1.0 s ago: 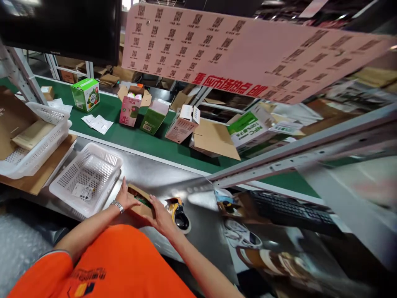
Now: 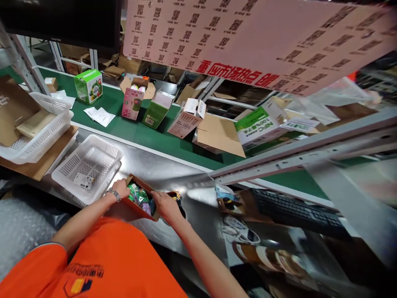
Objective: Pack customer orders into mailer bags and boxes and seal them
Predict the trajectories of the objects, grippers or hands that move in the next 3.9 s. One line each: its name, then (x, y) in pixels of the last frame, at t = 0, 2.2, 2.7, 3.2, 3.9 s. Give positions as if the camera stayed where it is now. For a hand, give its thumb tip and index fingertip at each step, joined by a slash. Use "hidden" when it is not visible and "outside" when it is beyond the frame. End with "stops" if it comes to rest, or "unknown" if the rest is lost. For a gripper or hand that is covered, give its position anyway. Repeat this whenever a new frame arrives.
small brown cardboard box: (140, 200) (122, 166) (130, 178) (138, 191) (136, 188)
pink paper sheets: hidden (114, 127) (122, 129) hidden hidden
bunch of colorful small packets: (141, 197) (94, 169) (89, 170) stops
left hand: (127, 189)/(126, 184) (105, 185)/(107, 184) unknown
right hand: (155, 198)/(151, 195) (118, 134)/(122, 135) (126, 134)/(129, 137) unknown

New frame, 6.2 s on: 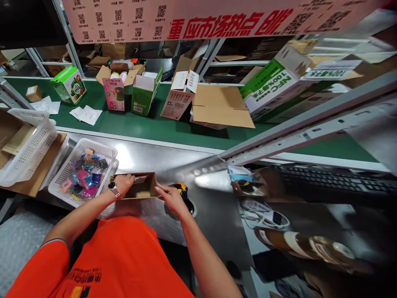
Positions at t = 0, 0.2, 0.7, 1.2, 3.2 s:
left hand: (129, 180)/(132, 180) (129, 179)/(131, 181) (127, 177)/(127, 179) (127, 177)/(127, 180) (124, 173)/(126, 173)
right hand: (154, 187)/(152, 185) (154, 187)/(151, 184) (152, 185)/(150, 181) (149, 185)/(148, 184) (146, 172)/(144, 172)

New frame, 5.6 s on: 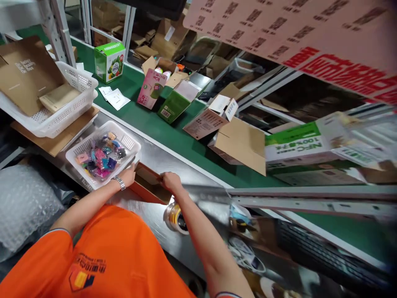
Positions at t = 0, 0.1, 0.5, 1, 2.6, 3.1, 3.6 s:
small brown cardboard box: (150, 185) (149, 184) (146, 185) (148, 189) (147, 187) (154, 193) (161, 173)
pink paper sheets: hidden hidden hidden hidden (143, 184) (148, 190) (273, 167)
right hand: (160, 180)/(162, 180) (160, 180)/(161, 180) (158, 183)/(155, 172) (154, 185)/(150, 179) (148, 182)/(149, 188) (150, 188)/(157, 193) (272, 188)/(276, 189)

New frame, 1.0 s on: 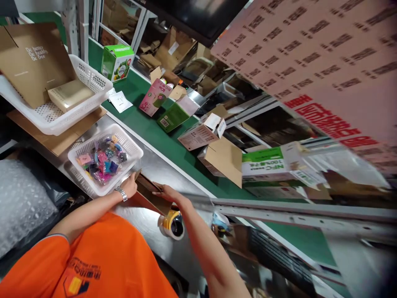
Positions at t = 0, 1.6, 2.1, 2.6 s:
small brown cardboard box: (149, 195) (148, 193) (155, 200) (163, 181)
pink paper sheets: hidden (144, 189) (151, 197) (277, 189)
left hand: (133, 183)/(135, 172) (130, 185)/(133, 174) (137, 184)/(137, 177) (138, 180)/(143, 181)
right hand: (155, 191)/(151, 185) (149, 188)/(150, 194) (152, 195)/(158, 200) (276, 209)/(278, 209)

